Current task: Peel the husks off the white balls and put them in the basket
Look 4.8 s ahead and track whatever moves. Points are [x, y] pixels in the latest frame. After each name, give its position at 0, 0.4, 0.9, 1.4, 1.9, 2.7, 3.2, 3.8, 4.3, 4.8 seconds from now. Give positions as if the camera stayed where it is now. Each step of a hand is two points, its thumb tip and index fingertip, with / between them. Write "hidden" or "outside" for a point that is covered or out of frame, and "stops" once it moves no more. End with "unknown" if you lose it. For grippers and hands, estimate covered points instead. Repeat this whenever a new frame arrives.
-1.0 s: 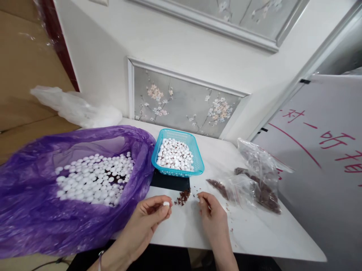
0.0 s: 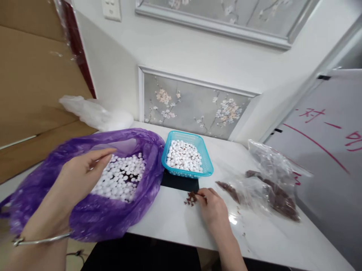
left hand: [112, 158]/[115, 152] [129, 183]/[132, 184] [129, 191]/[137, 191] [136, 177]/[139, 177] [186, 200]/[187, 197] [184, 200]/[185, 199] [183, 200]/[185, 201] [185, 203]/[186, 204] [182, 198]/[184, 197] [184, 199]/[183, 193]
right hand: [201, 194]/[197, 197] [200, 197]/[198, 201] [199, 201]/[199, 205] [199, 197]/[195, 196] [196, 205]/[194, 205] [186, 207]/[186, 210] [185, 208]/[185, 212] [185, 206]/[187, 210] [205, 199]/[204, 202] [207, 192]/[201, 189]

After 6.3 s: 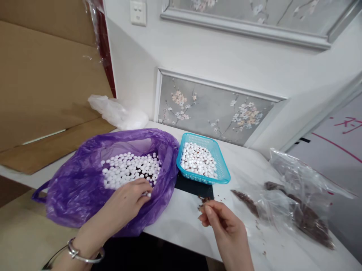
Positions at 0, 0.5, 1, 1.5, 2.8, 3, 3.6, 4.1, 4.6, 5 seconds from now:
small white ball: hidden [196, 206] [198, 208] [199, 211] [199, 203] [209, 172] hidden hidden hidden hidden
small white ball: hidden hidden hidden hidden hidden hidden hidden [159, 178] [186, 209] [189, 212]
right hand: [207, 206]/[202, 207] [203, 213]/[201, 212] [203, 214]/[201, 218] [201, 215]/[201, 218] [218, 207]/[211, 209] [220, 209]/[215, 211] [219, 209]/[215, 210] [206, 210]/[201, 211] [197, 215]/[196, 219] [197, 215]/[194, 222]

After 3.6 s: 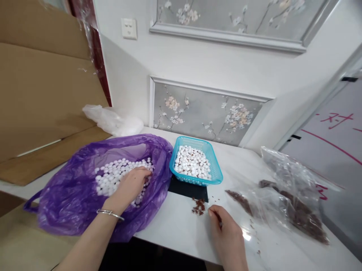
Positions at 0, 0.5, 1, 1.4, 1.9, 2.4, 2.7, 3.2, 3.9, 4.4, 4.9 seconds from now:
small white ball: hidden [152, 183] [175, 212] [178, 215] [178, 217] [178, 215] [180, 209] hidden hidden hidden hidden
left hand: [145, 178]/[152, 180] [153, 186]/[155, 182] [179, 219]/[178, 214] [179, 218]/[183, 216] [181, 220]/[184, 220] [181, 219]/[181, 211] [184, 212]/[183, 208] [187, 170]/[190, 156] [142, 181]/[150, 182] [141, 180]/[148, 180] [192, 204]/[194, 205]
right hand: [212, 211]/[209, 213] [196, 212]/[193, 213] [185, 217]/[183, 221] [185, 217]/[182, 224] [180, 214]/[186, 216] [216, 209]/[212, 204] [219, 205]/[214, 202] [209, 201]/[203, 202] [206, 204]/[204, 204] [206, 207]/[203, 205] [199, 211]/[197, 212]

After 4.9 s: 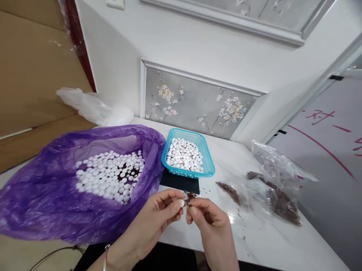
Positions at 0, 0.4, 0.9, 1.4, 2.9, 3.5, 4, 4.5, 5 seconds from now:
small white ball: hidden hidden hidden hidden hidden hidden [141, 174] [182, 204] [182, 206]
small white ball: hidden hidden hidden hidden hidden hidden [138, 180] [180, 213] [179, 215]
left hand: [183, 200]/[186, 201] [185, 203]/[185, 204] [184, 206]/[181, 203] [182, 205]/[181, 198] [187, 167]/[187, 148] [127, 181]/[133, 183] [142, 175]/[144, 171] [183, 201]/[185, 209] [182, 203]/[183, 212]
right hand: [190, 207]/[188, 208] [188, 209]/[186, 211] [184, 208]/[183, 213] [205, 201]/[202, 202] [206, 199]/[201, 200] [205, 198]/[203, 200] [203, 199]/[202, 199] [190, 207]/[188, 214] [188, 210]/[186, 217]

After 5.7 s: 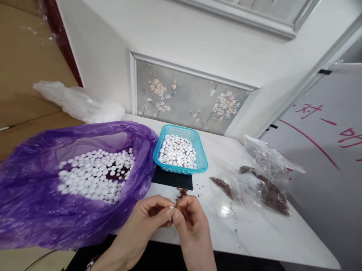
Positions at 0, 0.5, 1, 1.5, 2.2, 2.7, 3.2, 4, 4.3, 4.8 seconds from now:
small white ball: [168, 215] [168, 216] [170, 210] [163, 203] [165, 202] [166, 201] [166, 202] [168, 204] stops
left hand: [176, 208]/[177, 213] [174, 204]/[172, 215] [175, 207]/[175, 214] [164, 202]/[167, 200] [165, 202]/[168, 199] [166, 201]/[168, 196] [165, 199]/[168, 197] [169, 204]/[170, 202] [168, 203]/[170, 203] [169, 206]/[172, 211]
right hand: [176, 207]/[177, 212] [178, 209]/[174, 204] [176, 205]/[172, 208] [195, 184]/[189, 182] [192, 191]/[186, 194] [185, 196]/[184, 198] [167, 207]/[171, 208] [168, 209]/[171, 210] [166, 211]/[170, 210] [167, 208]/[171, 210]

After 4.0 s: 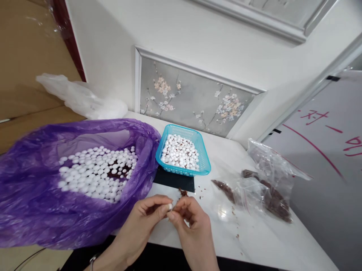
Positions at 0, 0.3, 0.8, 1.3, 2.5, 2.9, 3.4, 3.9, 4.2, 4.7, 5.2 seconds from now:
small white ball: hidden hidden hidden hidden hidden hidden [154, 192] [176, 203] [174, 203] [174, 205] [175, 207]
left hand: [172, 206]/[172, 204] [171, 206]/[173, 205] [172, 209]/[175, 214] [167, 205]/[171, 203] [129, 160]/[134, 158] [112, 170]/[117, 173] [154, 193]/[154, 185] [178, 199]/[179, 204] [176, 198]/[178, 205] [175, 200]/[177, 208] [176, 203]/[177, 208]
right hand: [171, 212]/[173, 212] [168, 214]/[172, 212] [169, 210]/[174, 212] [195, 199]/[193, 200] [193, 203]/[190, 203] [193, 204]/[187, 202] [191, 206]/[189, 207] [183, 207]/[180, 210] [179, 207]/[177, 212] [179, 208]/[176, 215] [178, 207]/[179, 212]

